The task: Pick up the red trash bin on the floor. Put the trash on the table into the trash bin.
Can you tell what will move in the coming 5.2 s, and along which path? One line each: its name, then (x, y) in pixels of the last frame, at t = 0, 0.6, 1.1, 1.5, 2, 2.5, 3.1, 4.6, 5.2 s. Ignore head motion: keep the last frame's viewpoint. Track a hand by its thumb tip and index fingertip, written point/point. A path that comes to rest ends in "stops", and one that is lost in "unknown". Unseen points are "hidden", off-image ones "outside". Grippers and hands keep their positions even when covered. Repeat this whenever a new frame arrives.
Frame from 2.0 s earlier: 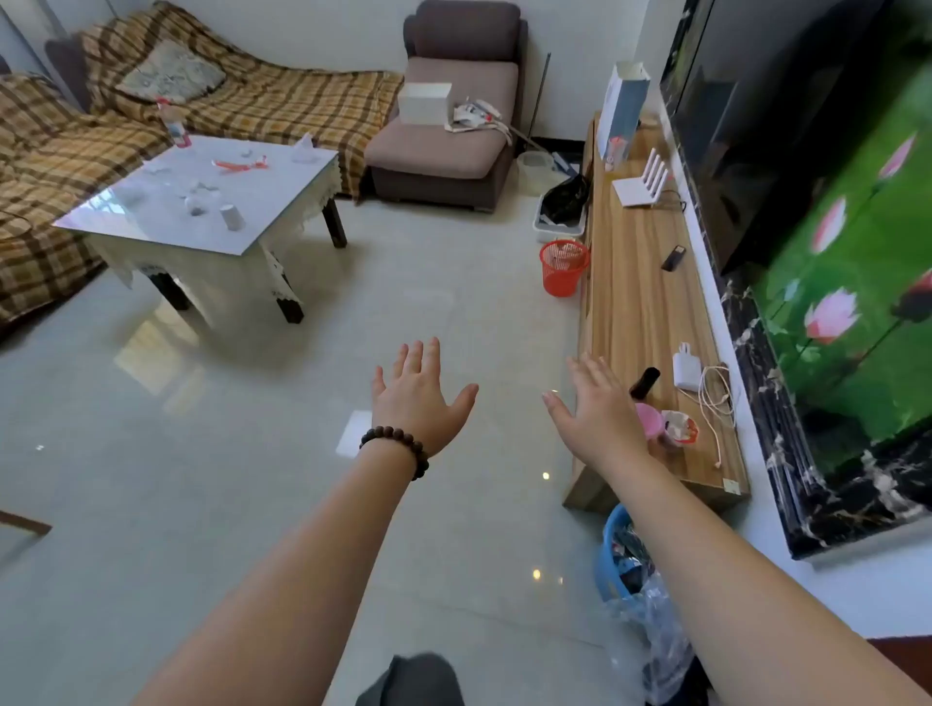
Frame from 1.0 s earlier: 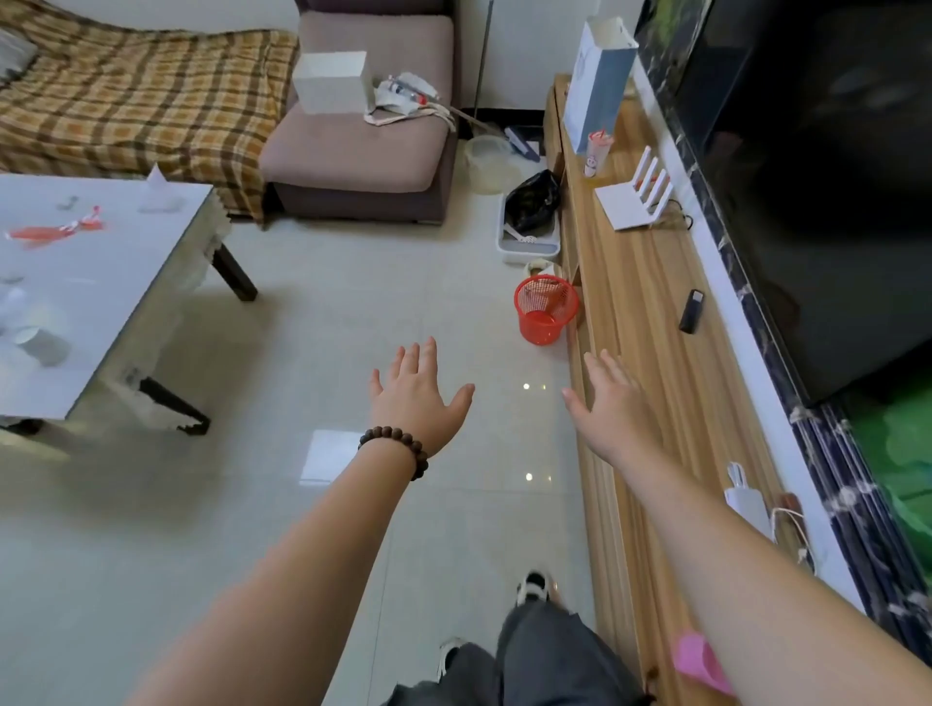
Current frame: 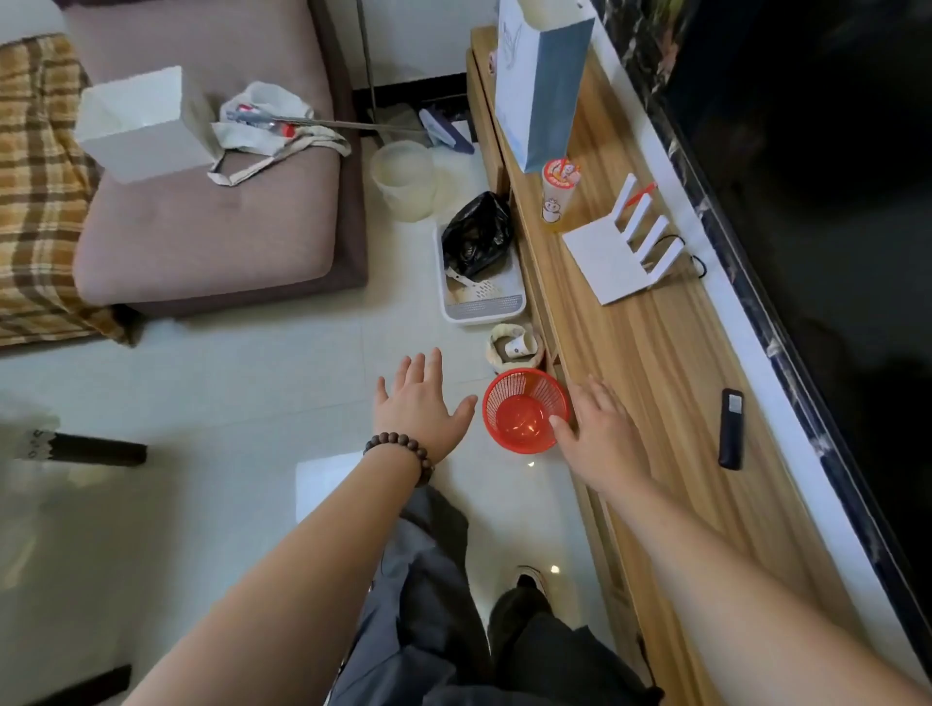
red mesh trash bin: (526, 410) (526, 410) (525, 415) (516, 411) (487, 341) (376, 323) (67, 548) outside outside
left hand: (471, 389)/(434, 343) (478, 340)/(473, 304) (503, 398)/(492, 369) (493, 374)/(489, 367) (426, 300)/(421, 291) (277, 318)/(265, 311) outside outside outside
right hand: (555, 416)/(574, 379) (530, 377)/(560, 365) (529, 423)/(558, 412) (541, 410)/(550, 405) (541, 329)/(552, 299) (428, 281)/(418, 246) (47, 463)/(14, 446) outside outside

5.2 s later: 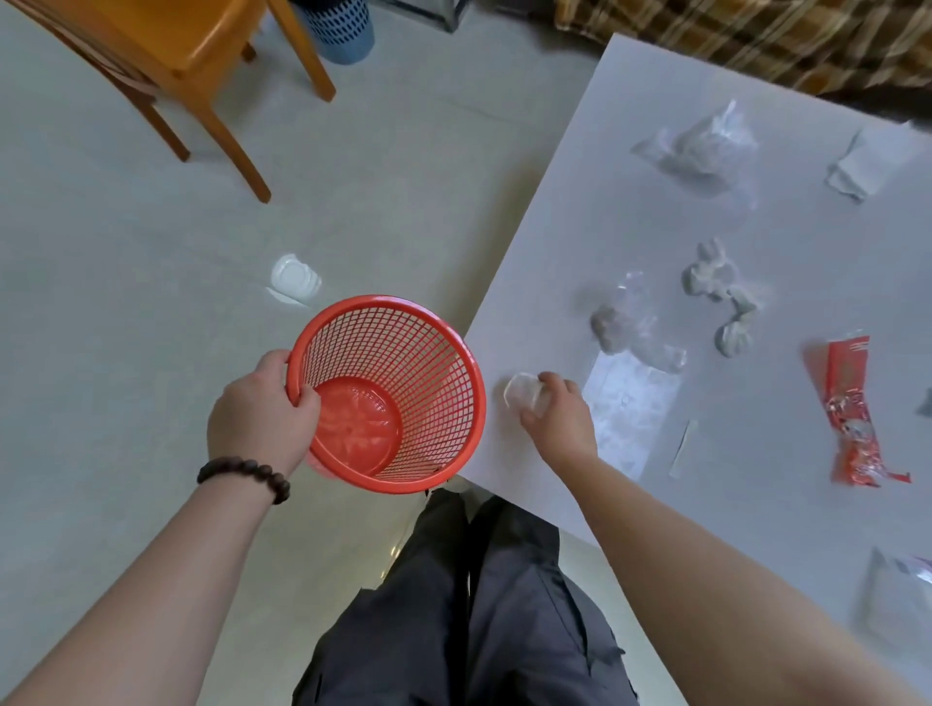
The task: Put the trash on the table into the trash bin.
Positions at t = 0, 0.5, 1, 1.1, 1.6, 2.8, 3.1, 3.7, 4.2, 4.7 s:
red mesh trash bin: (386, 395) (444, 351) (453, 324) (462, 318) (476, 309) (470, 414) (484, 401) (527, 386) (677, 457) (792, 530)
small white plastic cup: (524, 393) (452, 365) (439, 343) (451, 335) (476, 320) (468, 430) (478, 415) (544, 399) (670, 456) (769, 529)
crumpled clear plastic wrap: (629, 326) (629, 326) (629, 326) (629, 326) (606, 341) (450, 462) (464, 453) (514, 433) (631, 484) (721, 552)
thin white paper strip: (681, 448) (681, 448) (681, 448) (681, 448) (681, 448) (681, 448) (681, 448) (678, 437) (748, 429) (714, 495)
left hand: (304, 380)/(297, 363) (358, 330)/(355, 311) (376, 304)/(369, 291) (387, 298)/(381, 285) (401, 290)/(392, 271) (381, 393)/(375, 367) (402, 392)/(395, 375) (469, 385)/(436, 353) (602, 431)/(603, 402) (708, 483)/(703, 452)
right hand: (522, 404)/(539, 376) (444, 381)/(467, 331) (592, 364)/(629, 320) (610, 356)/(655, 307) (633, 311)/(618, 313) (572, 460)/(577, 438) (674, 480)/(694, 467) (703, 461)/(692, 449) (764, 461)/(770, 467) (808, 511)/(812, 494)

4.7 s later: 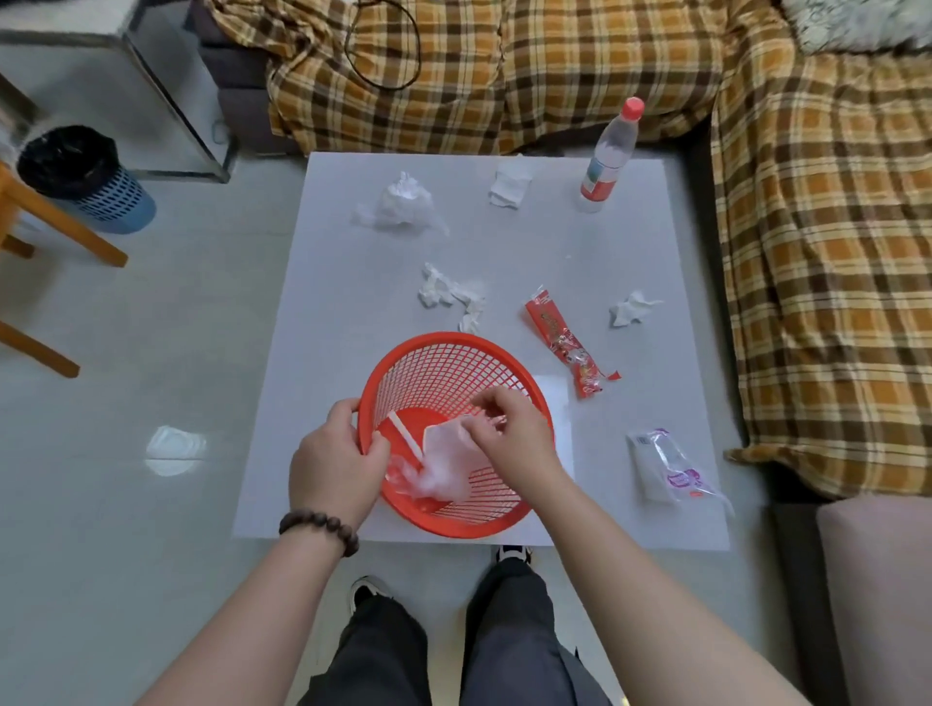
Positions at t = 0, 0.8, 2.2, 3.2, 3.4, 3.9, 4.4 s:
red mesh trash bin: (454, 434) (522, 422) (493, 386) (448, 365) (450, 360) (491, 344) (492, 344)
small white plastic cup: (451, 443) (531, 434) (504, 391) (462, 365) (461, 363) (496, 339) (502, 349)
crumpled clear plastic wrap: (434, 477) (518, 471) (501, 437) (448, 398) (448, 401) (459, 390) (491, 377)
thin white paper strip: (405, 435) (478, 426) hidden hidden hidden hidden hidden
clear pouch with purple print: (676, 467) (645, 465) (448, 404) (413, 355) (412, 353) (453, 329) (452, 337)
red snack wrapper: (564, 344) (564, 344) (564, 344) (544, 310) (505, 263) (451, 403) (492, 401)
left hand: (377, 425)/(370, 405) (458, 417)/(444, 398) (425, 393)/(412, 379) (383, 372)/(376, 355) (380, 368)/(371, 351) (412, 344)/(402, 326) (428, 349)/(415, 334)
right hand: (468, 417)/(470, 404) (661, 491)/(682, 467) (560, 369)/(567, 345) (562, 348)/(551, 344) (526, 327)/(515, 318) (471, 401)/(461, 394) (610, 343)/(617, 322)

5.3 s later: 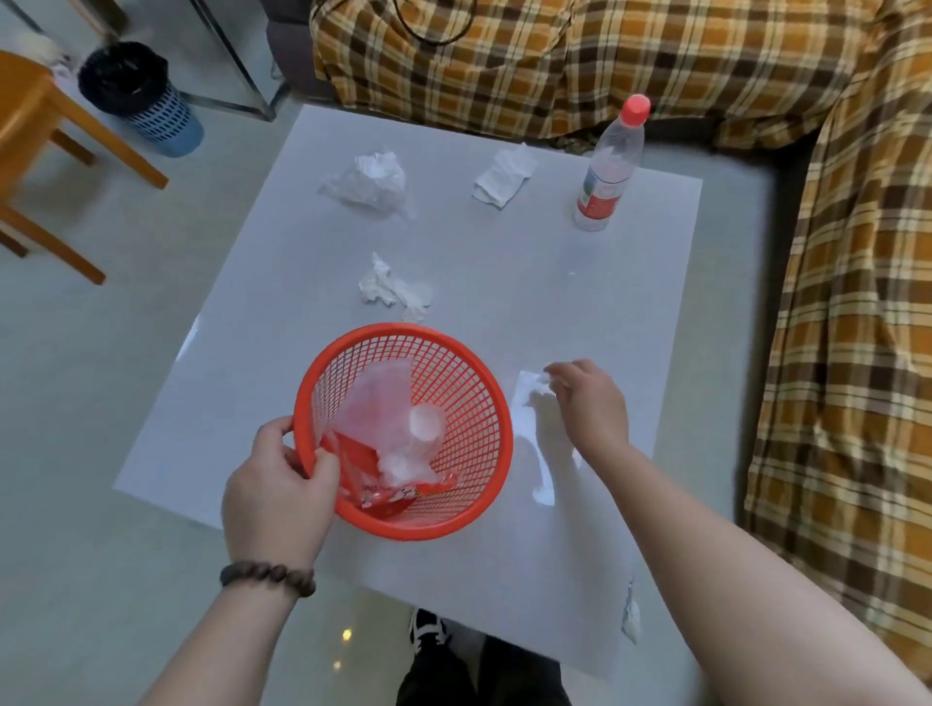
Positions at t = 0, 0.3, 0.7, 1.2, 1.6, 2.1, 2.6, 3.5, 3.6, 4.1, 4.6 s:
red mesh trash bin: (403, 431) (411, 482) (402, 550) (572, 585) outside (900, 436) (642, 252) (615, 201) (626, 218) (676, 233) (668, 190)
small white plastic cup: (422, 426) (433, 482) (497, 536) (608, 631) outside outside (672, 238) (597, 178) (612, 184) (668, 218) hidden
crumpled clear plastic wrap: (406, 467) (404, 529) hidden hidden hidden hidden hidden hidden hidden hidden hidden
clear pouch with purple print: (376, 405) (376, 450) (352, 506) (538, 565) outside (883, 416) (614, 240) (589, 219) (609, 225) (669, 256) (649, 207)
red snack wrapper: (390, 491) (397, 569) (385, 667) outside outside outside (717, 298) (697, 163) (711, 163) (766, 200) hidden
crumpled white tissue: (542, 384) (437, 434) (368, 615) (546, 678) outside outside (679, 283) (654, 193) (671, 195) (721, 225) hidden
plastic bottle with red cap: (610, 164) (610, 164) (610, 164) (610, 164) (610, 164) (610, 164) (610, 164) (605, 165) (605, 165) (602, 165) (691, 158)
left hand: (325, 442)/(306, 429) (318, 485)/(304, 470) (282, 536)/(264, 509) (454, 571)/(436, 538) (851, 592)/(828, 561) (826, 457)/(777, 434) (572, 287)/(541, 291) (662, 272)/(633, 305) (690, 272)/(663, 308) (731, 284)/(714, 312) (714, 241)/(694, 269)
right hand: (560, 381)/(545, 376) (450, 441)/(435, 425) (391, 569)/(381, 488) (707, 640)/(723, 566) outside outside (726, 196)/(700, 194) (589, 121)/(539, 126) (612, 110)/(541, 107) (623, 123)/(590, 126) (716, 71)/(678, 63)

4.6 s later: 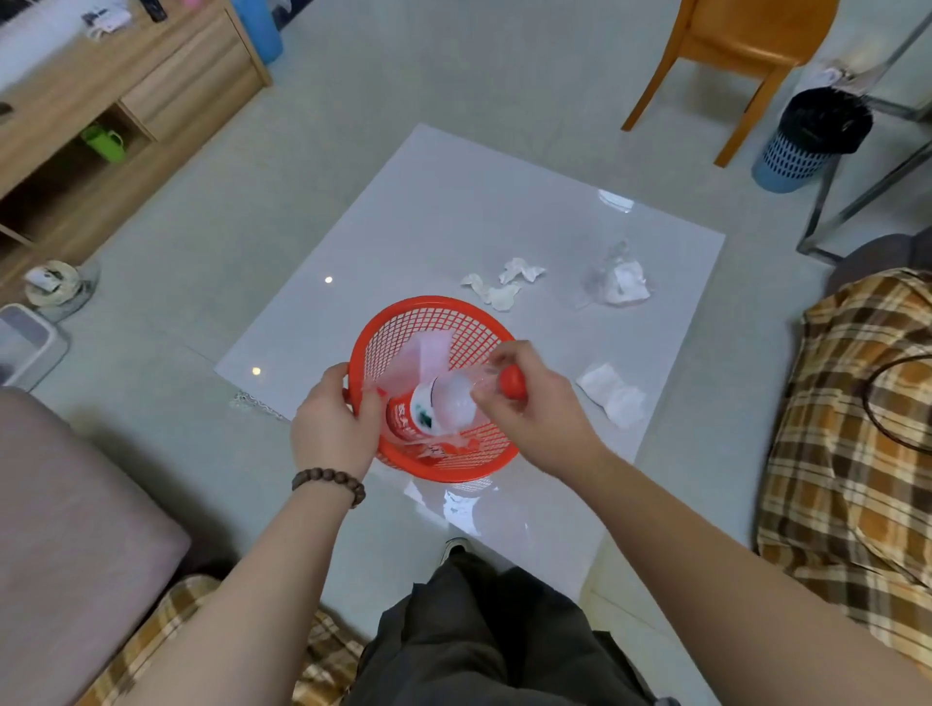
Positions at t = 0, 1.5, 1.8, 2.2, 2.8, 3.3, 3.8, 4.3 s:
red mesh trash bin: (437, 389) (645, 402) (683, 411) (632, 381) (577, 413) (579, 466) (594, 380) (572, 349)
small white plastic cup: hidden (675, 397) (709, 402) (651, 366) (586, 387) (578, 437) (576, 386) (573, 334)
clear pouch with purple print: (418, 360) (623, 379) (660, 393) (606, 370) (555, 409) (558, 468) (577, 409) (543, 354)
plastic bottle with red cap: (449, 402) (623, 443) (665, 456) (628, 424) (596, 446) (607, 483) (613, 402) (598, 364)
folded white tissue: (613, 395) (613, 395) (613, 395) (613, 395) (613, 395) (608, 400) (566, 374) (582, 380)
left hand: (369, 385)/(356, 368) (572, 431)/(548, 415) (634, 457)/(593, 443) (593, 437)/(562, 436) (580, 472)/(556, 480) (612, 529)/(591, 546) (605, 427)/(580, 449) (574, 396)/(550, 415)
right hand: (477, 391)/(488, 362) (737, 398)/(717, 349) (759, 385)/(733, 346) (691, 333)/(660, 307) (615, 350)/(585, 331) (604, 377)/(587, 390) (563, 359)/(545, 366) (554, 307)/(523, 305)

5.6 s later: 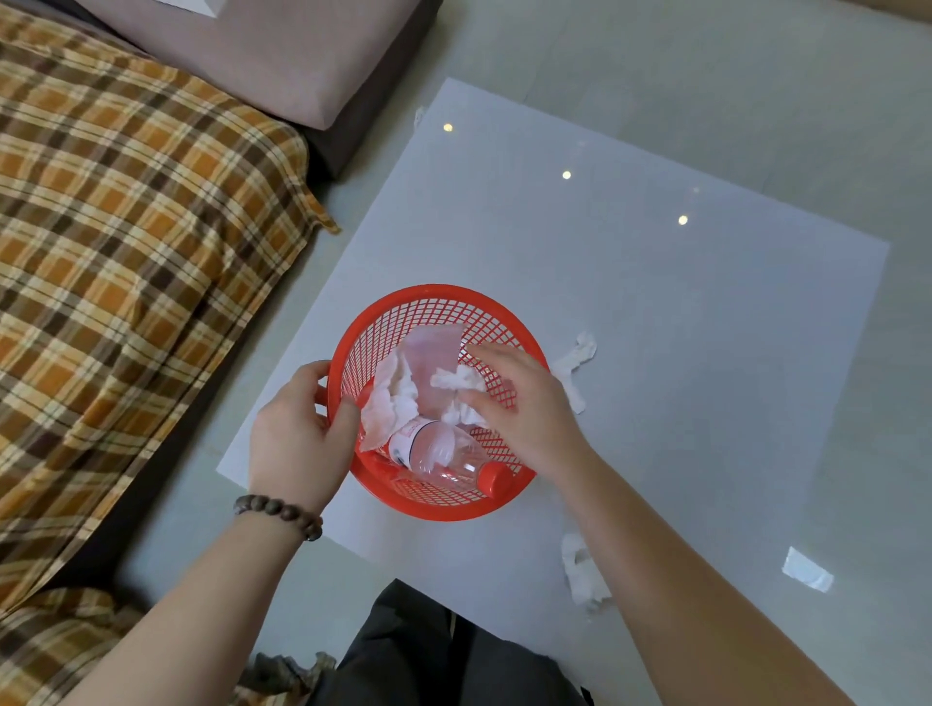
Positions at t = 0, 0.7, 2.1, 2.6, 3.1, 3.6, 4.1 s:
red mesh trash bin: (438, 402) (404, 419) (431, 601) (416, 644) (428, 680) outside (449, 701)
clear pouch with purple print: (431, 355) (397, 376) (416, 558) (404, 596) (402, 624) hidden hidden
plastic bottle with red cap: (444, 456) (416, 466) (446, 665) outside outside outside outside
folded white tissue: (389, 400) (354, 415) (372, 569) (358, 604) (373, 614) (363, 631) (387, 639)
small crumpled white tissue: (459, 384) (443, 410) (477, 603) (461, 641) hidden hidden hidden
twisted white tissue: (574, 368) (564, 369) (471, 549) (457, 588) hidden hidden hidden
clear plastic bag with white paper: (584, 571) (584, 571) (584, 571) (584, 587) (481, 645) (419, 646) (461, 678)
left hand: (351, 385)/(341, 362) (320, 407)/(305, 384) (337, 605)/(317, 573) (320, 650)/(301, 619) (325, 674)/(307, 636) (310, 686)/(299, 657) (325, 684)/(321, 660)
right hand: (463, 386)/(467, 347) (576, 384)/(564, 372) (585, 615)/(609, 536) (614, 595)/(607, 606) (524, 679)/(508, 648) (447, 700)/(434, 625) outside/(587, 646)

